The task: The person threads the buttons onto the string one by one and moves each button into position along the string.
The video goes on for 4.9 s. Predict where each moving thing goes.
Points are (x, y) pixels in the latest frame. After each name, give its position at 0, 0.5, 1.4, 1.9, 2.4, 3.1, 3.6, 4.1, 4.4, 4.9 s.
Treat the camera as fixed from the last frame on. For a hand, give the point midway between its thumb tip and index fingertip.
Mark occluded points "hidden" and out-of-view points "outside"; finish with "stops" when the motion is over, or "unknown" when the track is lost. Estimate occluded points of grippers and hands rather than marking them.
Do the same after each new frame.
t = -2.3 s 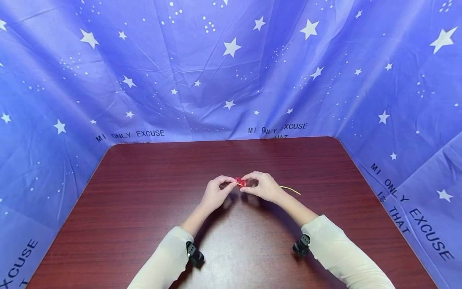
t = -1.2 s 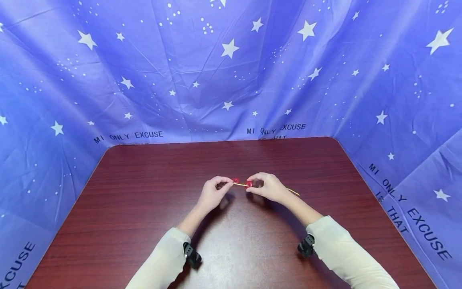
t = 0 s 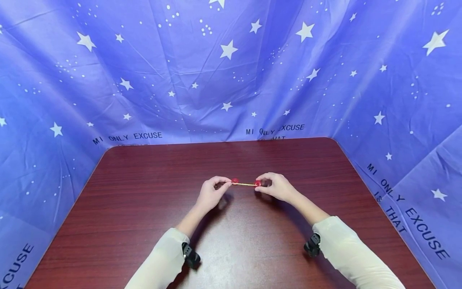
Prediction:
left hand: (234, 184) (238, 189) (245, 196) (241, 195) (233, 185) (229, 182) stops

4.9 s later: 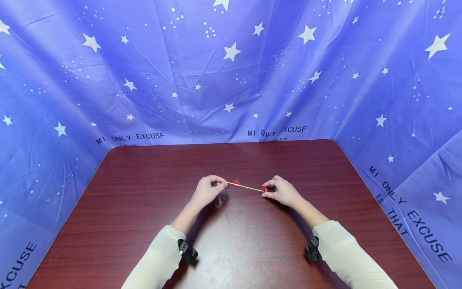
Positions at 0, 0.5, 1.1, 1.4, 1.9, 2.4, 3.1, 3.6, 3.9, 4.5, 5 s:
right hand: (266, 193) (265, 193) (263, 190) (261, 188) (258, 185) (251, 183) (238, 186) (237, 187) (238, 186) (240, 188) (242, 187)

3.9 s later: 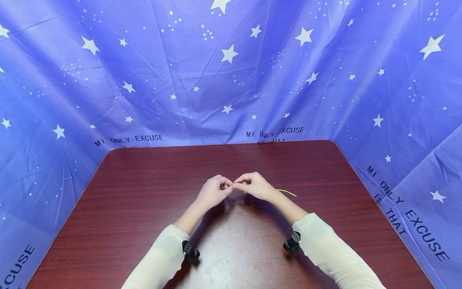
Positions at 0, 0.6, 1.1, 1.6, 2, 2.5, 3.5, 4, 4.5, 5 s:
left hand: (236, 189) (237, 189) (236, 190) (235, 190) (235, 190) (233, 191) (214, 190) (219, 186) stops

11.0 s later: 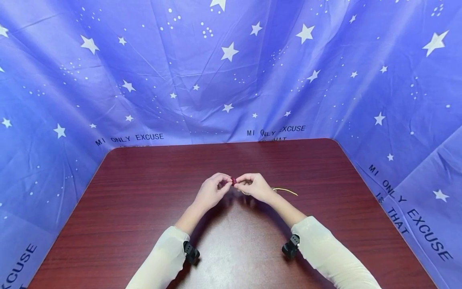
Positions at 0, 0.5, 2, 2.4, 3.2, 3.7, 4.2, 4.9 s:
yellow string: (248, 194) (248, 196) (254, 193) (255, 193) (256, 192) (256, 189) (255, 186) (252, 184)
dark maroon button: (234, 181) (236, 180) (236, 182) (239, 182) (244, 183) (247, 182) (251, 182) (255, 182)
right hand: (238, 186) (237, 183) (240, 185) (242, 185) (246, 186) (250, 185) (252, 185) (258, 185)

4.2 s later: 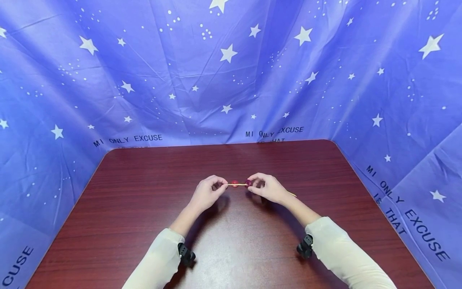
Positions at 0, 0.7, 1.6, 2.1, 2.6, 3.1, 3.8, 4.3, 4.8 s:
dark maroon button: (250, 183) (254, 183) (260, 184) (261, 185) (261, 186) (260, 187) (260, 188) (258, 189) (257, 190)
right hand: (251, 186) (257, 186) (263, 187) (264, 187) (263, 189) (264, 190) (263, 191) (262, 191) (259, 188)

